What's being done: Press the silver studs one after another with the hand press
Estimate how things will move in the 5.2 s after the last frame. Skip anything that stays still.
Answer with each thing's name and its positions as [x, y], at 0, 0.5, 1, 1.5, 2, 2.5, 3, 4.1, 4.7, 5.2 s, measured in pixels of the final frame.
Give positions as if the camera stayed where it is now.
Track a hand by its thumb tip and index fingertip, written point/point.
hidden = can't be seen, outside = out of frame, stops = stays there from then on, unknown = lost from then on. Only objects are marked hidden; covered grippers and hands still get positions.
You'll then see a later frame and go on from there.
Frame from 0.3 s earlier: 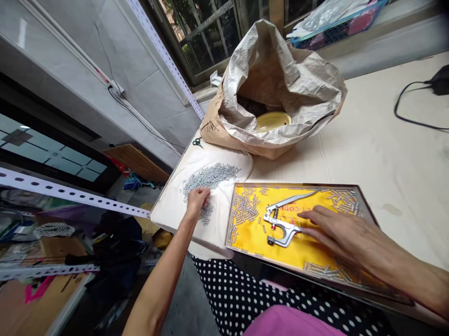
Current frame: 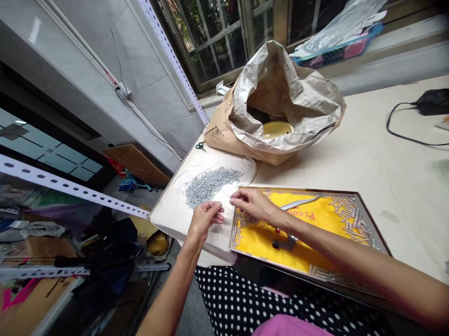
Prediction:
silver hand press pliers: [290, 224] [290, 224] [290, 224] [286, 223] [286, 224] [284, 225] [284, 226] [296, 225] [279, 221] [281, 227]
small silver stud: [221, 206] [215, 213] [205, 212] [276, 227] [278, 235] [280, 237] [278, 238] hidden hidden hidden
left hand: [225, 203]/[220, 207] [219, 213]/[215, 216] [210, 209]/[206, 208] [281, 227]/[274, 230] [283, 234]/[274, 236] [288, 240]/[274, 242] [283, 238]/[269, 242] [300, 229]/[302, 217] [311, 244]/[314, 239] [271, 235]/[264, 241]
right hand: [230, 200]/[233, 205] [213, 210]/[217, 214] [223, 198]/[224, 201] [313, 237]/[313, 235] [312, 232]/[309, 237] [310, 235]/[309, 237] [309, 240]/[296, 203] [309, 225]/[307, 222] [307, 208]/[304, 209] [304, 245]/[305, 238]

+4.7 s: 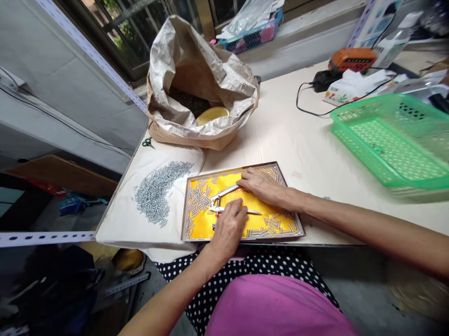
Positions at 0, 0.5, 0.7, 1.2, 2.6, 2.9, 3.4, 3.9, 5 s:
silver hand press pliers: [225, 204] [227, 210] [226, 210] [231, 209] [230, 211] [230, 211] [229, 212] [239, 208] [239, 198]
left hand: [247, 217]/[250, 212] [218, 219]/[213, 227] [219, 220]/[212, 231] [168, 197]/[170, 200] [222, 222]/[220, 227] [222, 225]/[219, 233] [222, 224]/[220, 230] [243, 217]/[242, 196] [244, 204]/[243, 194]
right hand: [244, 187]/[243, 188] [243, 219]/[244, 213] [242, 213]/[245, 217] [245, 212]/[252, 217] [249, 217]/[242, 219] [245, 220]/[238, 201] [247, 216]/[241, 192] [249, 214]/[244, 201] [250, 208]/[247, 190]

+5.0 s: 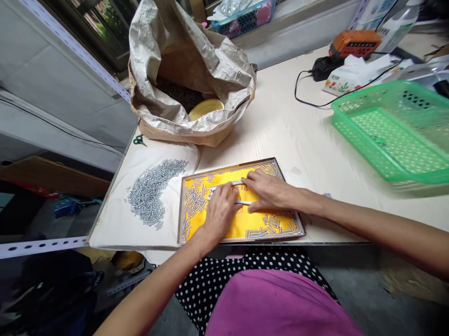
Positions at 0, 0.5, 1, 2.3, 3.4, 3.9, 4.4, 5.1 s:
silver hand press pliers: [236, 196] [223, 198] [228, 202] [229, 202] [228, 205] [229, 208] [228, 208] [238, 203]
small silver stud: hidden hidden hidden [174, 192] [220, 219] [221, 223] [221, 224] hidden
left hand: [242, 203]/[240, 192] [246, 214]/[248, 209] [212, 210]/[210, 217] [175, 194]/[176, 193] [225, 218]/[220, 223] [229, 221]/[221, 227] [224, 222]/[222, 228] [241, 210]/[241, 186]
right hand: [248, 206]/[244, 187] [244, 176]/[244, 178] [247, 204]/[250, 207] [246, 205]/[249, 205] [249, 207]/[245, 212] [246, 215]/[233, 185] [243, 213]/[239, 187] [246, 212]/[242, 190]

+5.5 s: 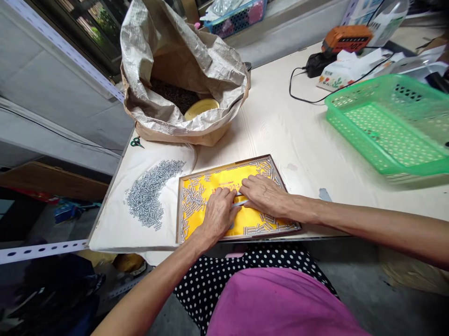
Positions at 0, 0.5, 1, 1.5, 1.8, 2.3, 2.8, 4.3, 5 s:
silver hand press pliers: [237, 201] [237, 202] [224, 205] [224, 206] [225, 206] [225, 205] [225, 205] [226, 210] [226, 211]
left hand: [238, 207]/[237, 197] [237, 205]/[236, 202] [210, 215]/[205, 224] [201, 217]/[202, 221] [167, 195]/[169, 197] [160, 191]/[163, 193] [158, 190]/[163, 194] [219, 226]/[216, 233] [221, 228]/[217, 234]
right hand: [243, 201]/[244, 195] [241, 200]/[242, 200] [237, 211]/[237, 206] [242, 203]/[238, 208] [241, 203]/[238, 209] [241, 203]/[239, 208] [241, 202]/[239, 207] [241, 210]/[237, 212] [245, 212]/[237, 212]

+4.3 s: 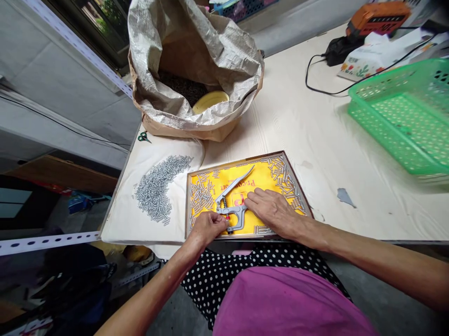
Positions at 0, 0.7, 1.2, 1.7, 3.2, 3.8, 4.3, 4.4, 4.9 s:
silver hand press pliers: [235, 207] [236, 208] [236, 209] [234, 202] [236, 209] [236, 209] [239, 208] [244, 206] [247, 204]
left hand: [229, 223]/[225, 230] [230, 225]/[226, 231] [230, 225]/[226, 232] [246, 222]/[251, 223] [229, 223]/[224, 233] [231, 224]/[225, 233] [243, 219]/[239, 203] [249, 215]/[248, 192] [248, 208]/[247, 205]
right hand: [251, 208]/[247, 210] [255, 210]/[246, 210] [252, 209]/[249, 208] [247, 180]/[247, 187] [252, 214]/[250, 210] [255, 215]/[244, 185] [256, 213]/[248, 193] [255, 212]/[245, 192] [256, 203]/[252, 206]

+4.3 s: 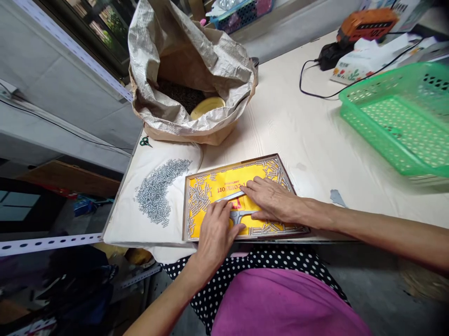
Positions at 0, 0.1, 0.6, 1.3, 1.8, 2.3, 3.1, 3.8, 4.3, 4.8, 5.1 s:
left hand: [238, 221]/[235, 205] [244, 217]/[244, 194] [244, 210]/[243, 207] [260, 226]/[262, 221] [224, 222]/[218, 234] [184, 196]/[187, 195] [167, 187]/[169, 192] [220, 220]/[219, 224] [225, 219]/[223, 226] stops
right hand: [252, 215]/[243, 195] [250, 214]/[240, 195] [251, 205]/[248, 208] [246, 181]/[247, 186] [245, 211]/[247, 215] [244, 208]/[250, 213] [243, 208]/[246, 209] [247, 208]/[248, 214] [248, 207]/[247, 212] [249, 217]/[240, 187] [250, 213]/[240, 187]

